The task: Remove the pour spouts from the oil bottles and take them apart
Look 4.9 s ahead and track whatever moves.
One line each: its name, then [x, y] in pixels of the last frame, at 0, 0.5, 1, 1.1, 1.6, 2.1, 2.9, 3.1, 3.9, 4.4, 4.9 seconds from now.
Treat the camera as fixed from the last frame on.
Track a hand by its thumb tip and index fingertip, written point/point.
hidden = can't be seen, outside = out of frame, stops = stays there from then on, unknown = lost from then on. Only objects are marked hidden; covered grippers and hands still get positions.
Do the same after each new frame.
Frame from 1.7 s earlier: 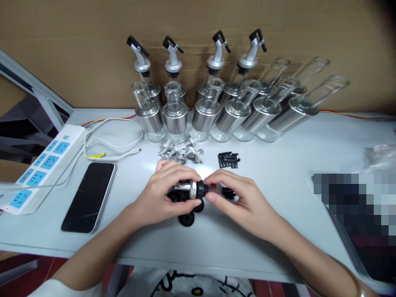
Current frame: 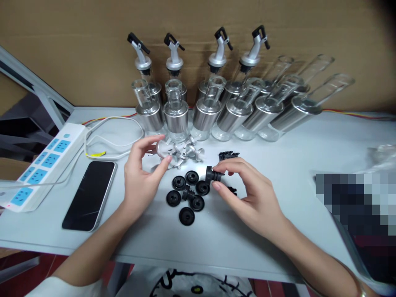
black ribbed spout stopper: [212, 176] [202, 179] [195, 185] [195, 188] [195, 187] [197, 188] [208, 182] [210, 176] [202, 184] [199, 188] [199, 187]
left hand: [170, 157]/[162, 143] [168, 156]/[173, 155] [184, 177]/[186, 175] [192, 195]/[188, 188] [189, 202]/[189, 198] [184, 197]/[189, 196] [186, 194]/[191, 195] [187, 194]/[194, 194] [184, 195]/[191, 195] [185, 197]/[189, 196] [188, 197]/[190, 195]
right hand: [217, 182]/[213, 174] [211, 186]/[200, 181] [204, 193]/[194, 187] [203, 192]/[196, 191] [201, 193]/[192, 186] [203, 191]/[195, 181] [212, 184]/[207, 176] [214, 178]/[206, 172] [205, 188]/[198, 182] [204, 192]/[195, 185] [202, 195]/[192, 179]

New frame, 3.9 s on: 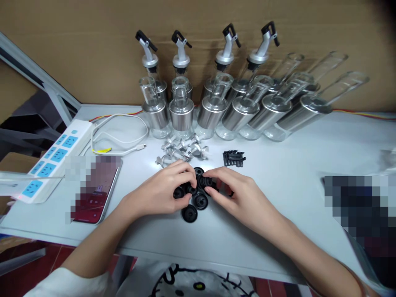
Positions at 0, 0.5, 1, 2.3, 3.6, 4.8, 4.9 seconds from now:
left hand: [188, 193]/[195, 192] [189, 194]/[193, 193] [191, 194]/[194, 193] [192, 193]/[202, 183] [190, 201]/[204, 180] [212, 208]/[214, 187] [209, 201]/[211, 186]
right hand: [209, 186]/[202, 180] [208, 190]/[199, 183] [206, 192]/[196, 177] [218, 180]/[208, 176] [211, 187]/[203, 179] [230, 176]/[224, 178] [231, 175]/[225, 178]

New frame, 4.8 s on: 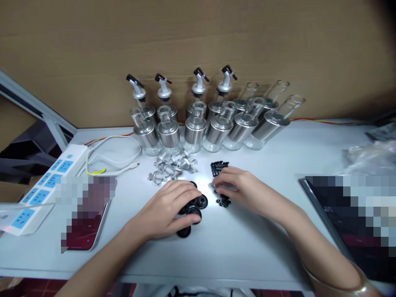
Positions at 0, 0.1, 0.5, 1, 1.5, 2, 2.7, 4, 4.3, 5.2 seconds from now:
glass oil bottle with steel sleeve: [147, 115] [147, 115] [147, 115] [147, 115] [147, 115] [147, 115] [147, 115] [147, 115] [145, 112] [197, 158]
silver pour spout with black stopper: [139, 92] [139, 92] [139, 92] [139, 92] [139, 92] [139, 92] [139, 92] [139, 92] [136, 92] [92, 109]
left hand: [201, 218]/[202, 198] [198, 212]/[200, 197] [193, 204]/[197, 194] [192, 202]/[196, 194] [193, 203]/[197, 194] [193, 202]/[196, 193] [193, 201]/[197, 194] [136, 122]/[129, 110] [144, 98]/[136, 91] unknown
right hand: [218, 186]/[213, 188] [219, 185]/[214, 188] [224, 184]/[215, 188] [221, 183]/[217, 188] [222, 188]/[212, 190] [224, 209]/[215, 201] [235, 210]/[216, 199] [219, 181]/[215, 182] [222, 174]/[217, 179] [235, 185]/[273, 144]

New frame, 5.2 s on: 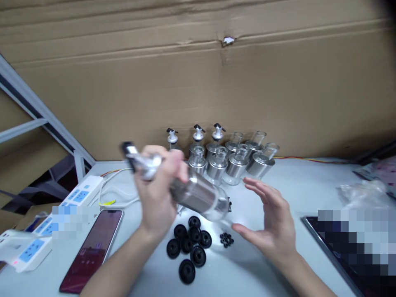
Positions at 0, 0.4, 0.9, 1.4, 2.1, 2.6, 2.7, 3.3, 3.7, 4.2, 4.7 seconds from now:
glass oil bottle with steel sleeve: [197, 193] [229, 200] [253, 204] [247, 215] [241, 220] [237, 195] [243, 191] [186, 171] [147, 158] [160, 164] [159, 164]
silver pour spout with black stopper: [145, 166] [184, 173] [198, 178] [214, 189] [203, 189] [200, 168] [194, 162] [152, 148] [119, 136] [145, 148] [144, 151]
black spout lever: [129, 155] [172, 168] [186, 174] [200, 179] [193, 176] [194, 166] [185, 158] [144, 145] [106, 133] [138, 144] [139, 145]
left hand: [180, 145]/[166, 161] [209, 166]/[198, 169] [222, 165]/[212, 181] [254, 198]/[223, 193] [239, 232]/[222, 209] [218, 167]/[215, 163] [218, 163]/[210, 163] unknown
right hand: [231, 219]/[253, 184] [225, 214]/[242, 187] [285, 221]/[272, 196] [241, 192]/[233, 195] [235, 195]/[228, 209] [258, 187]/[250, 189] [262, 185]/[252, 188] [240, 201]/[229, 186] [234, 199]/[228, 187] [234, 200]/[228, 187] [233, 202]/[227, 189]

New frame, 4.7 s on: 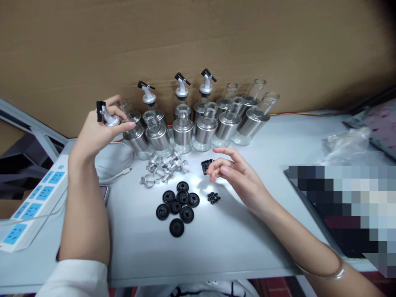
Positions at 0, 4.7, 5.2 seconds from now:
glass oil bottle with steel sleeve: [136, 134] [136, 121] [136, 121]
silver pour spout with black stopper: [111, 120] hidden [188, 174]
black spout lever: [100, 111] hidden [193, 163]

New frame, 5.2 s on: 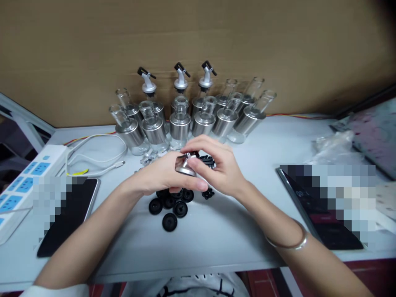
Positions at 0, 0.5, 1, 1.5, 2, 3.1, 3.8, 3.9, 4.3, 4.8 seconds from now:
silver pour spout with black stopper: [184, 166] [177, 178] [187, 184] [185, 196] [192, 200] [186, 202] [183, 186] [183, 185] [185, 184] [190, 185]
black spout lever: [191, 154] [188, 168] [197, 175] [192, 185] [198, 177] [210, 158] [204, 155] stops
left hand: [210, 184]/[192, 175] [186, 186]/[183, 170] [197, 199]/[190, 176] [201, 199]/[183, 203] [203, 205]/[189, 203] [193, 205]/[186, 202] [183, 189]/[187, 183] [184, 188]/[187, 183] [189, 192]/[188, 182] [188, 185]/[191, 178]
right hand: [188, 155]/[182, 151] [190, 175]/[189, 169] [186, 181]/[192, 176] [178, 189]/[195, 185] [205, 171]/[204, 187] [216, 156]/[210, 157] [193, 175]/[187, 177] [193, 175]/[188, 179] [195, 174]/[191, 181] [196, 172]/[206, 187]

